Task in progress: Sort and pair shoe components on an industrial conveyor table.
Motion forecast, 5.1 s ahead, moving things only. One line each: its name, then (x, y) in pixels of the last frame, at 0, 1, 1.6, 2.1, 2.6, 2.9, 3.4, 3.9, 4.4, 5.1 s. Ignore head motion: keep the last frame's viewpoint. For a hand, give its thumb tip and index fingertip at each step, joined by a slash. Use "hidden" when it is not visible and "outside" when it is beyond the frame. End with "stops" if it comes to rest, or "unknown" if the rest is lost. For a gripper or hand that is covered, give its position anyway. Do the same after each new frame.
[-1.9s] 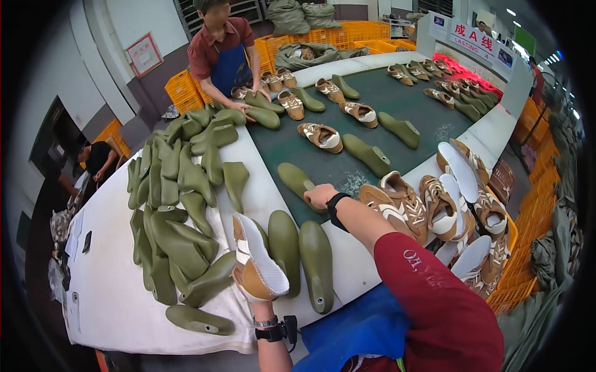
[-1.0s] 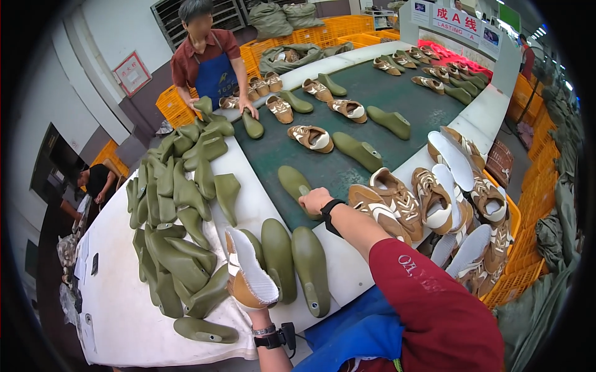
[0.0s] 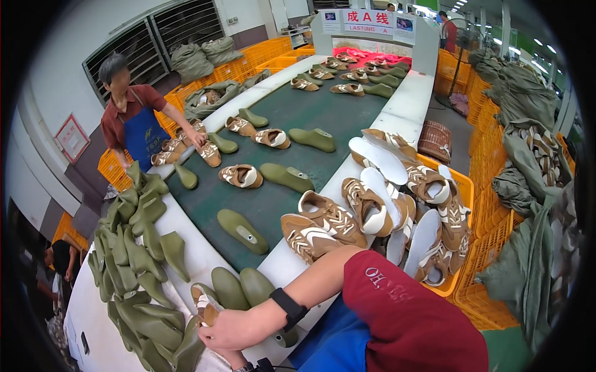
brown and white sneaker: (207, 305) (211, 253) (200, 215) (213, 207) stops
brown and white sneaker: (309, 239) (309, 239) (309, 239) (309, 239) (309, 239) (306, 233) (305, 240) (300, 246) (276, 268) (297, 297)
left hand: (211, 324)/(204, 320) (222, 325)/(215, 321) (221, 327)/(217, 323) (216, 326)/(212, 322) (283, 345)/(279, 339) (316, 357)/(311, 348) (315, 340)/(309, 331) (316, 334)/(314, 322) (288, 289)/(252, 274) (296, 300)/(278, 291)
right hand: (223, 340)/(210, 334) (226, 261)/(221, 249) (219, 228)/(208, 223) (309, 264)/(298, 265) (327, 283)/(315, 277) (323, 283)/(313, 280) (317, 287)/(311, 282) (311, 281)/(309, 280) (321, 307)/(310, 302) (309, 289)/(299, 285)

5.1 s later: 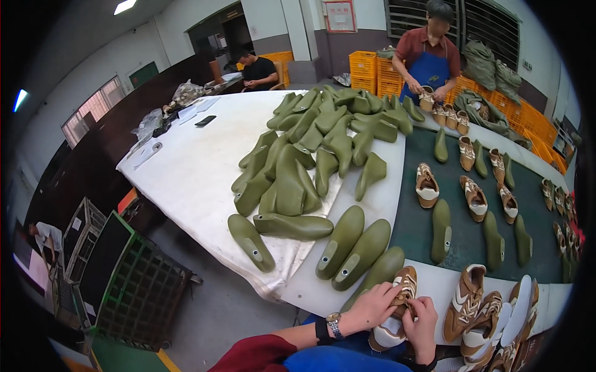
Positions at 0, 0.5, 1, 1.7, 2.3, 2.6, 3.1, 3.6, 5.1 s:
brown and white sneaker: (396, 305) (394, 311) (430, 294) stops
left hand: (395, 307)/(399, 288) (395, 307)/(397, 298) (343, 261)/(342, 238) (361, 274)/(361, 255) (368, 274)/(370, 259) (363, 274)/(365, 263) outside/(466, 371) outside (370, 274)/(369, 262)
right hand: (408, 312)/(410, 303) (403, 315)/(403, 305) (432, 302)/(434, 294) (357, 294)/(371, 274) (358, 293)/(374, 273) (360, 294)/(372, 275) (366, 296)/(374, 277) (369, 295)/(379, 277) (363, 297)/(372, 279)

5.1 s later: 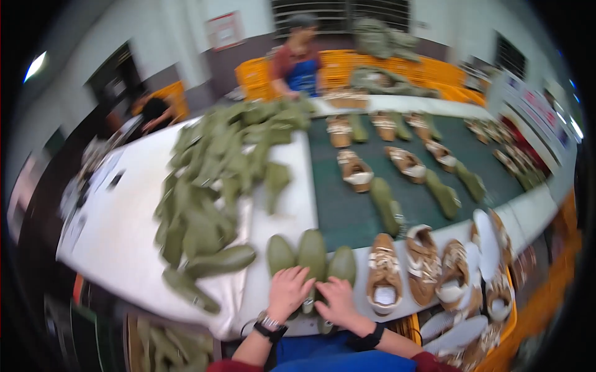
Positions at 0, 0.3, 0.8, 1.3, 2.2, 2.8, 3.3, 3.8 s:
green shoe last: (341, 272) (341, 272) (341, 272) (341, 272) (341, 272) (341, 272) (341, 272) (346, 283)
left hand: (313, 280)/(307, 270) (308, 268)/(295, 263) (310, 260)/(300, 258) (311, 260)/(301, 259) (308, 266)/(303, 262) (295, 275)/(292, 268) stops
right hand: (317, 303)/(319, 284) (330, 300)/(328, 274) (320, 286)/(317, 263) (319, 285)/(316, 263) (321, 294)/(318, 269) (305, 305)/(306, 279) (320, 325)/(326, 300) (346, 320)/(344, 309)

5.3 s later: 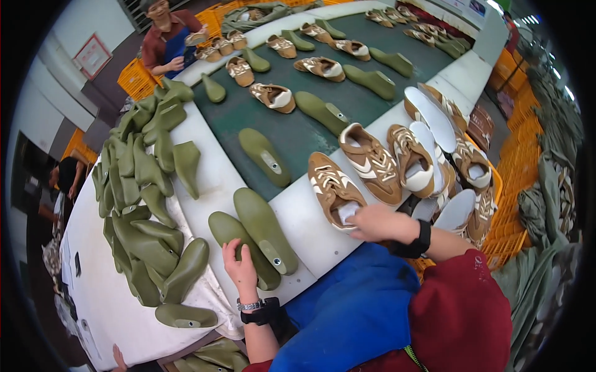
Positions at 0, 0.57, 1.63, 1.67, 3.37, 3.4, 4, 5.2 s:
brown and white sneaker: (335, 191) (335, 190) (252, 145) (243, 142) (240, 121) stops
green shoe last: (264, 230) (264, 230) (264, 230) (264, 230) (308, 182) (307, 183) stops
green shoe last: (241, 247) (241, 247) (241, 247) (241, 247) (292, 211) (291, 212) (284, 211) (284, 211)
green shoe last: (185, 271) (185, 271) (185, 271) (185, 271) (196, 260) (197, 263) (229, 232) (191, 119)
left hand: (245, 248)/(240, 242) outside/(292, 276) (257, 288)/(240, 281) (256, 288)/(239, 281) (203, 275)/(186, 264) (202, 280)/(184, 268) (235, 256)/(223, 255) (206, 177)/(184, 158)
right hand: (351, 236)/(354, 225) (355, 241)/(363, 230) (267, 163)/(266, 151) (259, 159)/(257, 147) (294, 219)/(289, 208) (294, 221)/(289, 210) (288, 224)/(284, 211) (296, 236)/(292, 222)

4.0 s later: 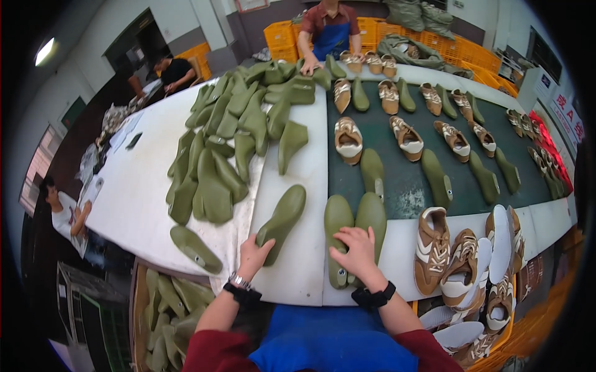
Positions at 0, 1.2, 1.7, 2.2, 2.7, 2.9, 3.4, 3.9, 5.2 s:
green shoe last: (280, 221) (292, 97) stops
green shoe last: (292, 143) (283, 146) (266, 222) (278, 233) (278, 213) (308, 220) (313, 227) stops
green shoe last: (196, 248) (196, 248) (196, 248) (196, 248) (196, 248) (196, 248) (187, 254) (269, 254) (282, 239)
green shoe last: (214, 188) (214, 188) (214, 188) (214, 188) (214, 188) (214, 188) (214, 188) (214, 188) (277, 161)
left hand: (269, 243)/(260, 234) (293, 165)/(284, 138) (254, 252)/(245, 216) (264, 201)/(263, 173) (301, 242)/(294, 223) (318, 258)/(317, 238) (192, 259)/(177, 249) (276, 281)/(264, 257) (254, 164)/(254, 165)
right hand: (331, 251)/(335, 239) (329, 264)/(335, 251) (328, 249)/(332, 238) (328, 251)/(333, 240) (329, 252)/(334, 241) (329, 248)/(333, 239) (330, 247)/(333, 237) (332, 248)/(335, 239) (325, 249)/(329, 240)

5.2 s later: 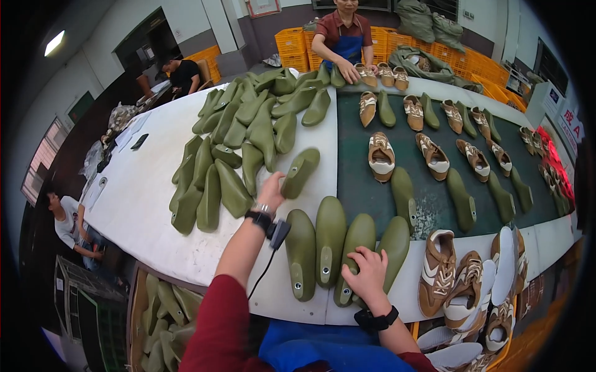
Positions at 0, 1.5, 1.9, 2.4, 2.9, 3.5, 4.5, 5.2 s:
green shoe last: (300, 173) (313, 139) stops
green shoe last: (251, 165) (277, 148) (268, 156) (279, 185) (287, 183) (263, 247) (270, 239) (270, 239)
green shoe last: (234, 189) (234, 189) (234, 189) (234, 189) (234, 189) (234, 189) (248, 194) (275, 151)
green shoe last: (209, 200) (209, 200) (209, 200) (209, 200) (209, 200) (209, 200) (209, 200) (220, 191)
left hand: (277, 174)/(276, 175) (294, 171)/(289, 160) (280, 175)/(271, 179) (276, 202)/(266, 191) (288, 180)/(279, 170) (262, 267)/(268, 263) (247, 210)/(241, 203) (226, 204)/(216, 183)

